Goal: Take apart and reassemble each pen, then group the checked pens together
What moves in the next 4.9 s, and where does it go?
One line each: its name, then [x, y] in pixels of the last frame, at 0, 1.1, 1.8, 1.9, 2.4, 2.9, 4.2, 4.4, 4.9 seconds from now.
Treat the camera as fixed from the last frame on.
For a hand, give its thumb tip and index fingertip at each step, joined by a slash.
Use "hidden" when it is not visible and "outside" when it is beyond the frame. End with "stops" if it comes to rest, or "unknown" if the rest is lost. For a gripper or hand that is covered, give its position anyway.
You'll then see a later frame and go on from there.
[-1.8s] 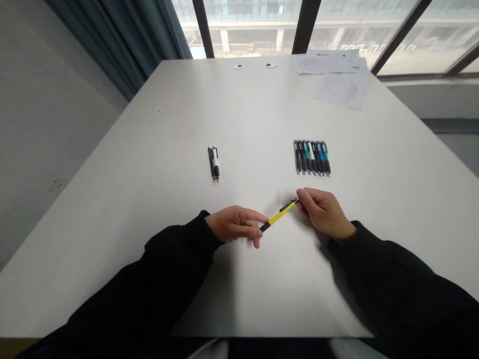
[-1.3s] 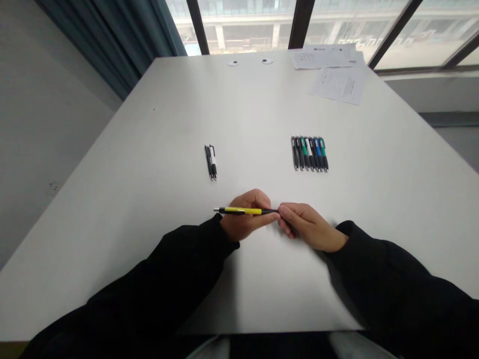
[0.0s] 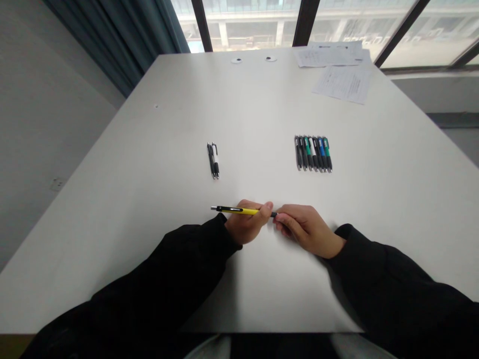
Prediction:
yellow pen with black grip: [245, 211] [243, 205] [243, 204] [243, 204] [243, 203] [238, 204] stops
silver cone pen tip: hidden hidden hidden hidden [278, 208] [283, 207] [282, 197] stops
left hand: [272, 203]/[257, 225] [268, 196]/[258, 224] [268, 196]/[257, 223] [267, 195]/[257, 222] [270, 195]/[273, 218] [266, 203]/[267, 211] [268, 200]/[272, 208] stops
right hand: [278, 216]/[280, 231] [276, 215]/[277, 219] [278, 215]/[273, 213] [277, 215]/[274, 212] [280, 215]/[277, 209] [284, 213]/[281, 208] [284, 200]/[276, 191] [286, 209]/[280, 203] [292, 204]/[290, 206]

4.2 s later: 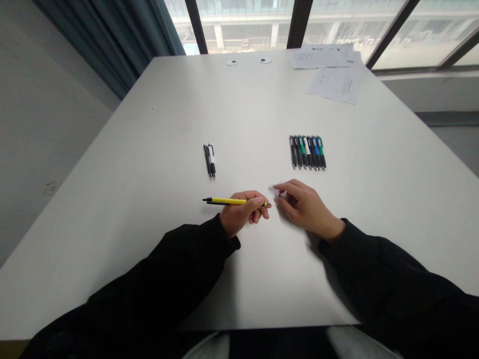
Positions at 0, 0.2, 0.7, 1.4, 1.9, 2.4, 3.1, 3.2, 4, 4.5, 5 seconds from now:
right hand: [281, 199]/[273, 190] [282, 207]/[276, 201] [289, 202]/[287, 205] [285, 203]/[286, 201] [285, 202]/[285, 203] [286, 202]/[285, 202] [283, 212]/[280, 213] [290, 208]/[291, 212] [300, 205]/[299, 206] [299, 203]/[300, 205] [297, 204]/[297, 202]

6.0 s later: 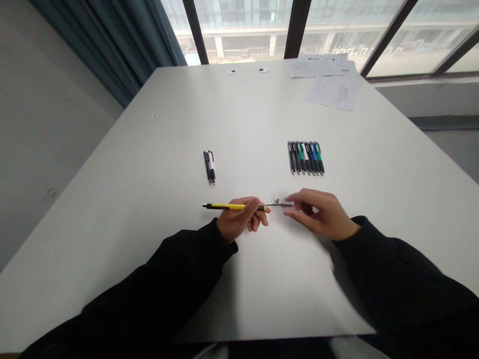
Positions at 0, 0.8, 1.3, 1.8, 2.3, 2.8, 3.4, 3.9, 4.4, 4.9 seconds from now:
yellow pen with black grip: [235, 206] [274, 207] stops
left hand: [259, 197]/[267, 212] [259, 213]/[252, 204] [255, 209]/[260, 204] [253, 206]/[256, 204] [251, 206]/[254, 206] [251, 206]/[254, 206] [251, 205]/[253, 204] [250, 205]/[253, 204] [248, 206]/[252, 202] [246, 204]/[238, 210]
right hand: [287, 214]/[287, 205] [301, 212]/[303, 213] [304, 211]/[304, 210] [305, 209]/[303, 208] [304, 209]/[305, 209] [304, 209]/[304, 209] [304, 210]/[304, 210] [305, 209]/[305, 209] [304, 210]/[302, 208] [302, 211]/[300, 206]

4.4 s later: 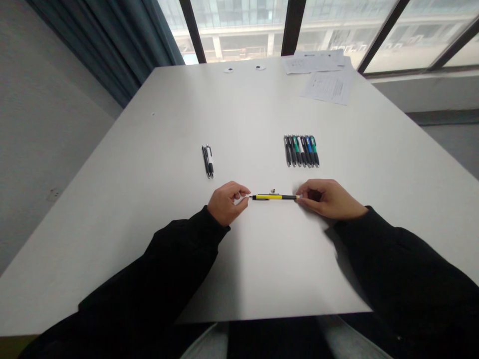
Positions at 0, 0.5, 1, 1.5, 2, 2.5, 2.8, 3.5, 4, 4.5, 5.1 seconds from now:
yellow pen with black grip: [274, 197] [274, 197] [276, 204] [256, 208] [245, 189] [254, 217] [280, 228] [275, 240] [273, 239] [272, 240] [273, 235]
thin pen ink refill: [274, 193] [274, 193] [274, 193] [274, 193] [274, 198] [293, 188] [309, 185] [301, 192] [290, 207] [288, 208] [284, 202]
left hand: [245, 198]/[250, 194] [243, 196]/[235, 201] [246, 185]/[242, 190] [273, 205]/[267, 218] [252, 176]/[252, 201] [269, 212]/[274, 210] [276, 228]/[294, 223] [286, 242]/[283, 233] [285, 240]/[285, 230] [285, 240]/[284, 228] [284, 236]/[281, 223]
right hand: [299, 201]/[298, 199] [298, 201]/[296, 197] [300, 202]/[308, 203] [287, 208]/[288, 210] [287, 201]/[286, 201] [306, 185]/[306, 184] [317, 172]/[316, 177] [311, 177]/[312, 181] [292, 203]/[289, 206] [287, 208]/[288, 211] [284, 200]/[282, 195]

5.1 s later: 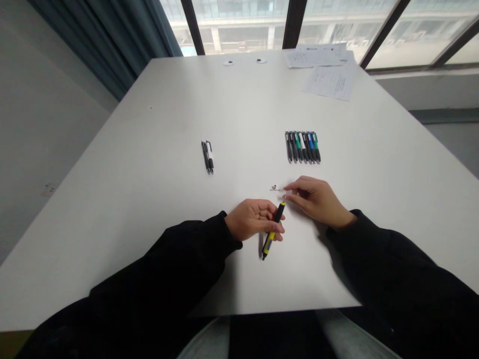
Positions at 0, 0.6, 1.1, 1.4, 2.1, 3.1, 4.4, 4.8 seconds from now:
silver cone pen tip: [274, 186] [274, 186] [274, 186] [274, 186] [274, 186] [274, 190] [288, 205] [287, 209]
small metal pen spring: [275, 189] [289, 198] [290, 203] [289, 204] [289, 206] hidden hidden hidden
left hand: [285, 232]/[281, 220] [280, 226]/[281, 224] [283, 229]/[283, 228] [283, 230]/[282, 229] [283, 230]/[282, 228] [285, 228]/[281, 228] [283, 229]/[276, 235] [283, 231]/[275, 236]
right hand: [284, 197]/[283, 192] [290, 198]/[293, 199] [296, 198]/[292, 196] [294, 200]/[291, 198] [293, 203]/[290, 203] [278, 195]/[268, 191] [289, 209]/[284, 206] [287, 212]/[281, 210]

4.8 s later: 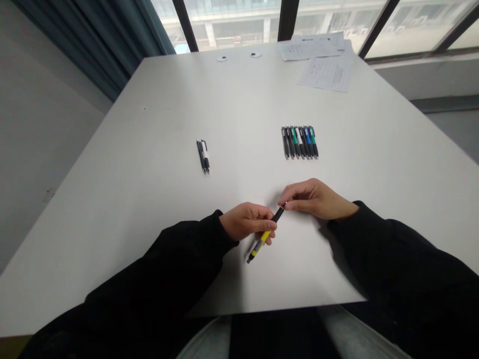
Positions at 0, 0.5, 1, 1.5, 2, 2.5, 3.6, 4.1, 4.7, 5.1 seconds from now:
yellow pen with black grip: [266, 233] [266, 234] [267, 234] [267, 233] [269, 219] [280, 191] [266, 171] [269, 153] [276, 145] [280, 143]
silver cone pen tip: [284, 205] [286, 207] [284, 208] [284, 206] [269, 185] hidden hidden hidden hidden hidden
left hand: [282, 228]/[274, 233] [284, 227]/[273, 233] [284, 229]/[274, 231] [283, 228]/[273, 230] [276, 208]/[271, 210] [270, 201]/[271, 200] [277, 179]/[272, 185] [274, 166]/[273, 180] stops
right hand: [286, 209]/[280, 206] [285, 205]/[282, 206] [281, 203]/[295, 216] [285, 199]/[280, 206] [283, 205]/[276, 195] [304, 177]/[286, 180] [267, 196]/[269, 200] [268, 175]/[270, 181] [276, 159]/[280, 168] [278, 157]/[282, 166]

